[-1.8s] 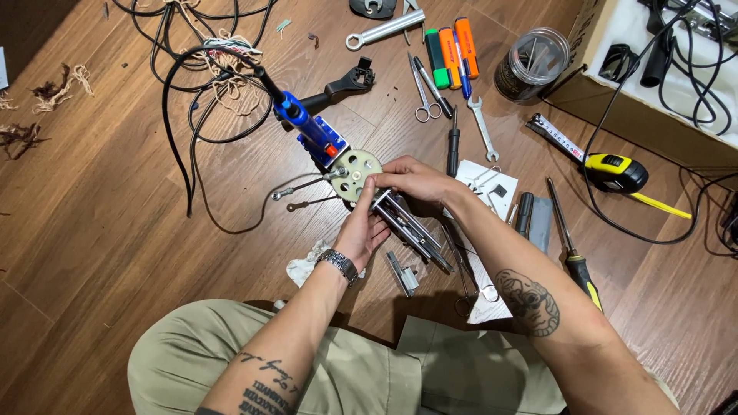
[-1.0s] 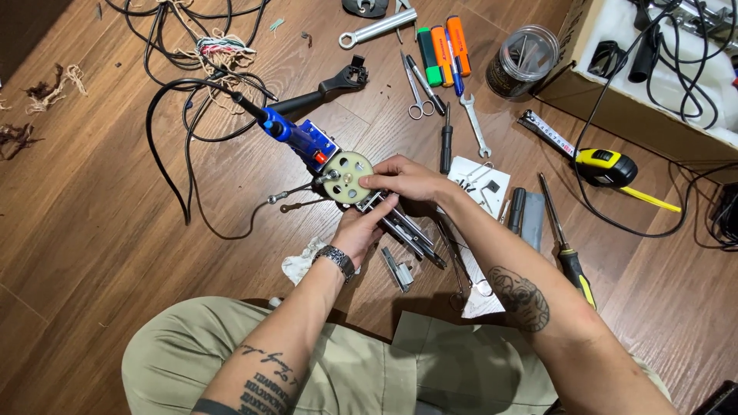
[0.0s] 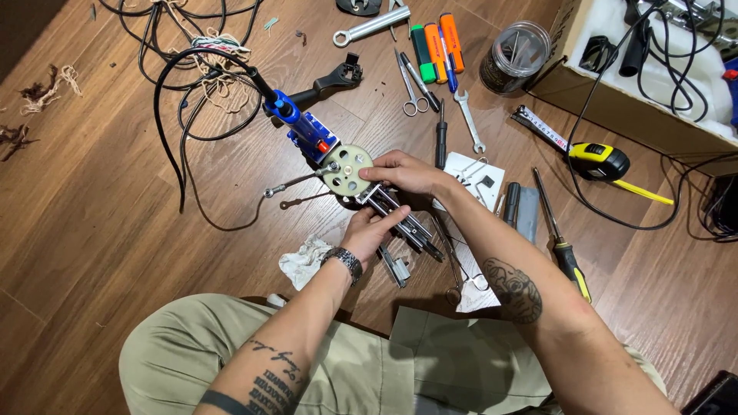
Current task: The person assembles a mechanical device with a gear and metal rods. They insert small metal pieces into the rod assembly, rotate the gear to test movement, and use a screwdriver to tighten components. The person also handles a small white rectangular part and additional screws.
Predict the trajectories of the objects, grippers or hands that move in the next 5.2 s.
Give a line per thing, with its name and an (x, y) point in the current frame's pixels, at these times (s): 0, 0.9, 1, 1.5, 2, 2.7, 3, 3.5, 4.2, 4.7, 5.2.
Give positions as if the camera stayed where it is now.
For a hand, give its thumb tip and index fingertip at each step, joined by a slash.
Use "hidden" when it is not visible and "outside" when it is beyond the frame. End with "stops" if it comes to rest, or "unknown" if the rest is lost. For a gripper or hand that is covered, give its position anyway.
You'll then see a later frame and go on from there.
large black and yellow screwdriver: (560, 242) (560, 242) (560, 242) (560, 242) (560, 242) (560, 242) (556, 237) (554, 235) (567, 235) (612, 237) (624, 272)
left hand: (406, 212)/(389, 211) (400, 212)/(386, 211) (400, 212)/(386, 212) (415, 204)/(398, 205) (414, 200)/(398, 202) (411, 201)/(394, 204) (412, 201)/(395, 205) (412, 201)/(395, 203) (413, 201)/(396, 203) (410, 204)/(398, 204) (408, 208)/(399, 206)
right hand: (358, 174)/(373, 187) (424, 178)/(415, 171) (434, 199)/(424, 187) (433, 224)/(426, 214) (429, 229)/(421, 219) (534, 165)/(536, 156) (535, 163)/(534, 156) (542, 161)/(542, 162) (540, 162)/(551, 164) (670, 196)/(671, 188) (666, 267)/(679, 259)

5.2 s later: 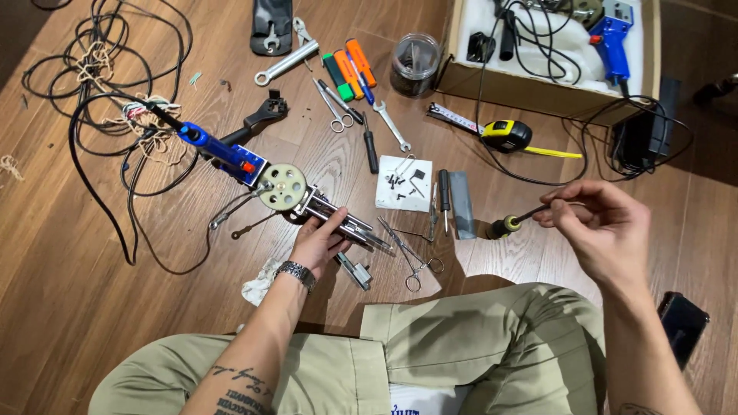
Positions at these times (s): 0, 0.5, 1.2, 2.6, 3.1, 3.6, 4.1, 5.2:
blue tufting gun with gear and metal rods: (281, 187) (279, 185) (272, 163) (228, 149) (231, 151) stops
large black and yellow screwdriver: (519, 219) (527, 227) (512, 232) hidden hidden hidden hidden hidden
left hand: (344, 212)/(339, 213) (340, 213)/(332, 215) (344, 222)/(336, 219) (319, 232)/(310, 231) (320, 233)/(314, 231) (326, 235)/(316, 230) (329, 237)/(317, 229) (328, 238)/(318, 223)
right hand: (550, 206)/(557, 197) (545, 221)/(556, 206) (530, 227)/(535, 210) (348, 265)/(340, 240) (346, 269)/(337, 243) (348, 268)/(342, 242) stops

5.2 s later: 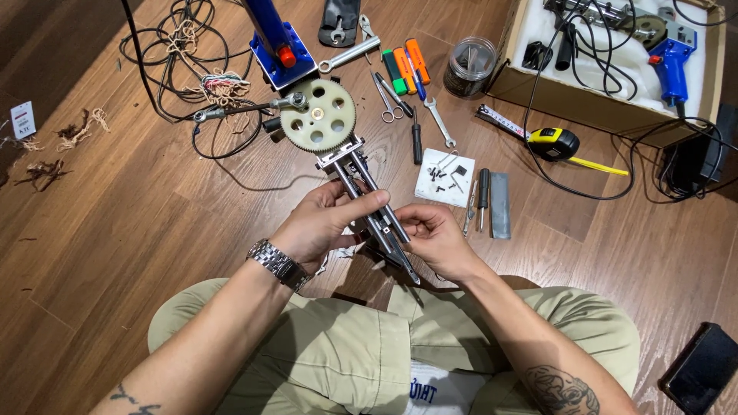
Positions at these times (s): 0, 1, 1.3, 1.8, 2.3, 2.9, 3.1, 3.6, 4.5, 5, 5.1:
right hand: (389, 243)/(388, 219) (389, 245)/(393, 223) (385, 242)/(388, 222) (386, 240)/(387, 222) (387, 241)/(387, 222) (380, 243)/(382, 224) (379, 245)/(381, 222) (380, 246)/(382, 224) (381, 239)/(379, 231) stops

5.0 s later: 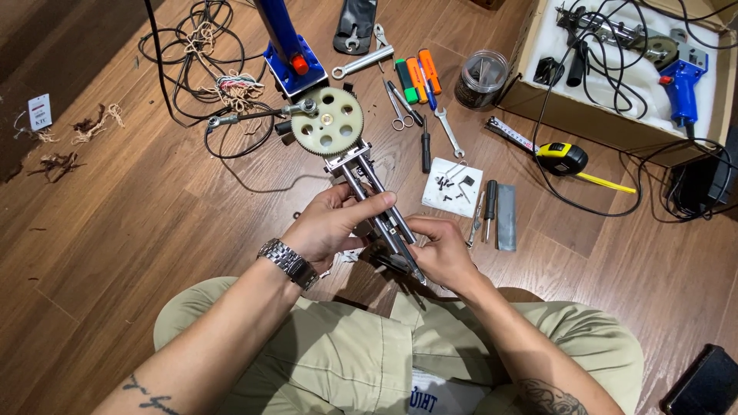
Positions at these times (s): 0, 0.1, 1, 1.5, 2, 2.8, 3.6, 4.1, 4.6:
blue tufting gun with gear and metal rods: (326, 120) (323, 118) (322, 119) (324, 119) (319, 119) (308, 110) (300, 101) (299, 104) (302, 106)
large black and yellow screwdriver: hidden hidden hidden hidden (378, 240) hidden (401, 230) hidden hidden
left hand: (395, 197)/(373, 193) (393, 197)/(375, 193) (395, 193)/(375, 193) (399, 192)/(378, 195) (394, 194)/(375, 194) (387, 194)/(372, 192) (375, 190)/(367, 190) (377, 200)/(371, 197) (378, 206)/(372, 202)
right hand: (386, 244)/(389, 240) (387, 243)/(385, 240) (386, 244)/(390, 236) (386, 241)/(389, 245) (374, 252)/(383, 230) (384, 250)/(390, 244) (403, 240)/(404, 218) (402, 247)/(398, 224) (399, 254)/(388, 226)

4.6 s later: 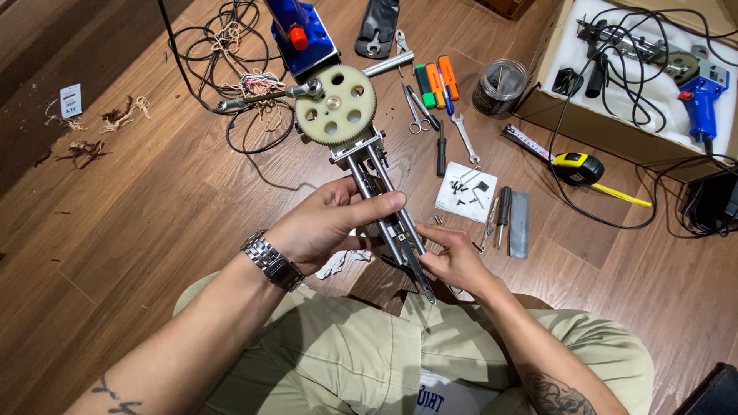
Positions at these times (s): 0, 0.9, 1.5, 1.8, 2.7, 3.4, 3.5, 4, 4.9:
blue tufting gun with gear and metal rods: (334, 104) (306, 93) (336, 131) (366, 150) (400, 154) (423, 154) (422, 152) (416, 147) (413, 158)
large black and yellow screwdriver: hidden (543, 205) (581, 242) (571, 236) stops
crumpled white tissue: (343, 262) (343, 262) (343, 262) (343, 262) (335, 258) (357, 216) (356, 209) (349, 205) (349, 205)
left hand: (403, 202)/(394, 200) (381, 170)/(334, 159) (397, 191)/(355, 186) (421, 209)/(395, 199) (350, 252)/(359, 214) (349, 215)/(346, 203) (344, 208)/(345, 196) (351, 194)/(341, 174) (342, 195)/(346, 167)
right hand: (414, 254)/(405, 226) (536, 218)/(539, 206) (573, 257)/(591, 255) (551, 225)/(582, 202) (394, 190)/(407, 132) (419, 194)/(427, 133) (416, 194)/(426, 132) (411, 186)/(422, 126) (413, 195)/(419, 138)

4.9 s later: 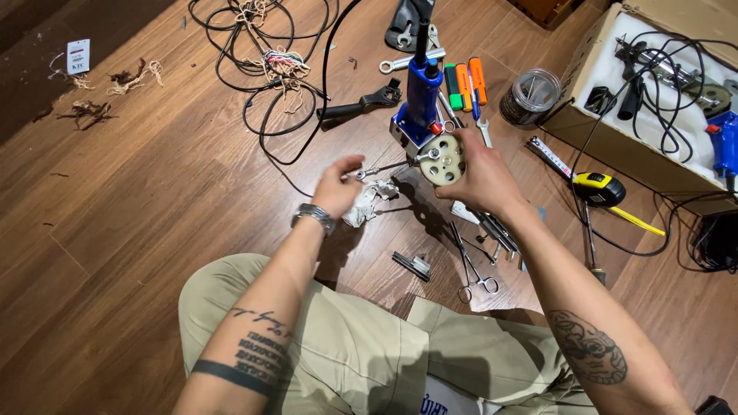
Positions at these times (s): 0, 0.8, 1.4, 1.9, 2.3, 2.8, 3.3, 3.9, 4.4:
blue tufting gun with gear and metal rods: (442, 159) (426, 166) (391, 176) (391, 175) (373, 164) (362, 156) (365, 156) (361, 155) (358, 155)
small metal slider block: (413, 266) (413, 266) (413, 266) (413, 266) (413, 266) (413, 266) (409, 263) (457, 240) (512, 204)
left hand: (359, 188)/(367, 159) (387, 157)/(364, 162) (377, 143)/(359, 149) (371, 139)/(355, 148) (340, 129)/(340, 143) (327, 125)/(333, 138) stops
right hand: (437, 198)/(450, 139) (424, 201)/(434, 142) (392, 212)/(397, 153) (388, 212)/(394, 136) (490, 149)/(491, 168) (459, 246)/(457, 236) (408, 285)/(408, 252) (447, 251)/(447, 238) (500, 227)/(506, 197)

